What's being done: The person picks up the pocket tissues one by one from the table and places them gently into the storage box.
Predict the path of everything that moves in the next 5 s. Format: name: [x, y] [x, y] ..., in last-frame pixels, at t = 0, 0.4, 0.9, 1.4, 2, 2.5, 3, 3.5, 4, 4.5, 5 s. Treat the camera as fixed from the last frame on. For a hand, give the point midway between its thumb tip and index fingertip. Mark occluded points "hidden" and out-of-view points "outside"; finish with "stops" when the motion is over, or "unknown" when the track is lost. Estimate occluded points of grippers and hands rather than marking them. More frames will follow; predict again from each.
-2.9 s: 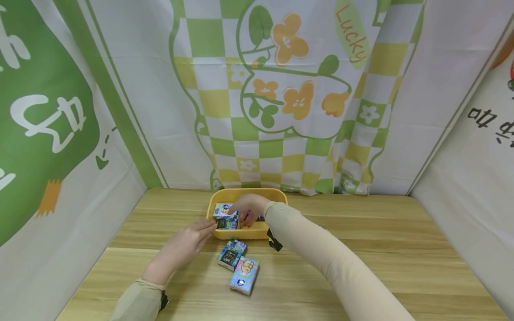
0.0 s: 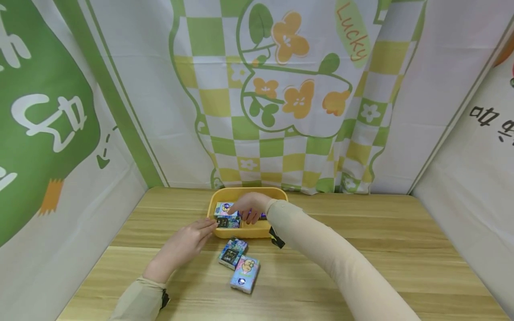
right hand: [226, 212] [235, 215] [237, 226] [240, 242] [243, 258] [240, 264] stops

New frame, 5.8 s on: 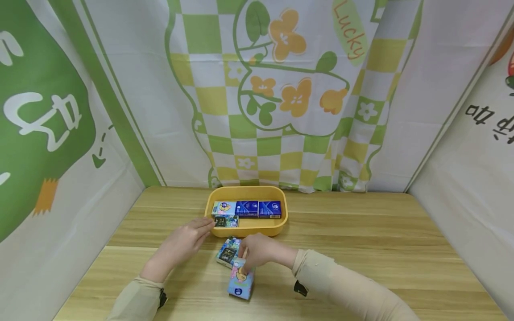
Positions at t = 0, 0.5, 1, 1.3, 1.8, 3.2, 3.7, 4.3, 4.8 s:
light blue cartoon tissue pack: [241, 279] [242, 267] [244, 254] [245, 247] [248, 233] [250, 212] [250, 215] [250, 217] [250, 219]
right hand: [235, 264] [239, 253] [241, 242] [243, 235] [247, 225] [251, 204] [251, 209] [251, 213] [249, 215]

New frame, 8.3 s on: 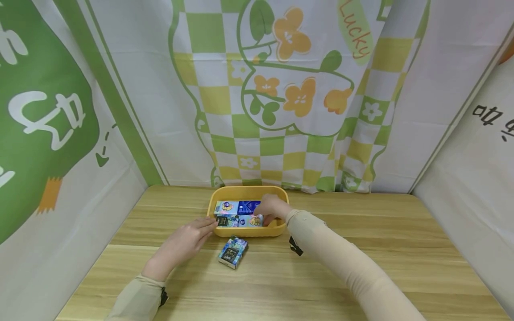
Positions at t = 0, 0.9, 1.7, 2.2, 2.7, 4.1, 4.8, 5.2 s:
right hand: [250, 212] [248, 213] [255, 210] [249, 215] [244, 223] [238, 246] [234, 248] [233, 247]

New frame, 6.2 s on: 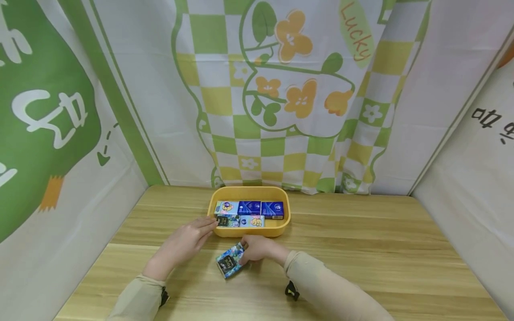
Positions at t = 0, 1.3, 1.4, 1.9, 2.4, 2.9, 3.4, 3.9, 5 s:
teal and black tissue pack: [231, 260] [231, 260] [231, 260] [234, 254] [239, 248] [245, 235] [253, 224] [262, 215] [274, 213]
right hand: [233, 254] [232, 251] [232, 250] [234, 246] [239, 239] [244, 226] [252, 215] [261, 206] [270, 209]

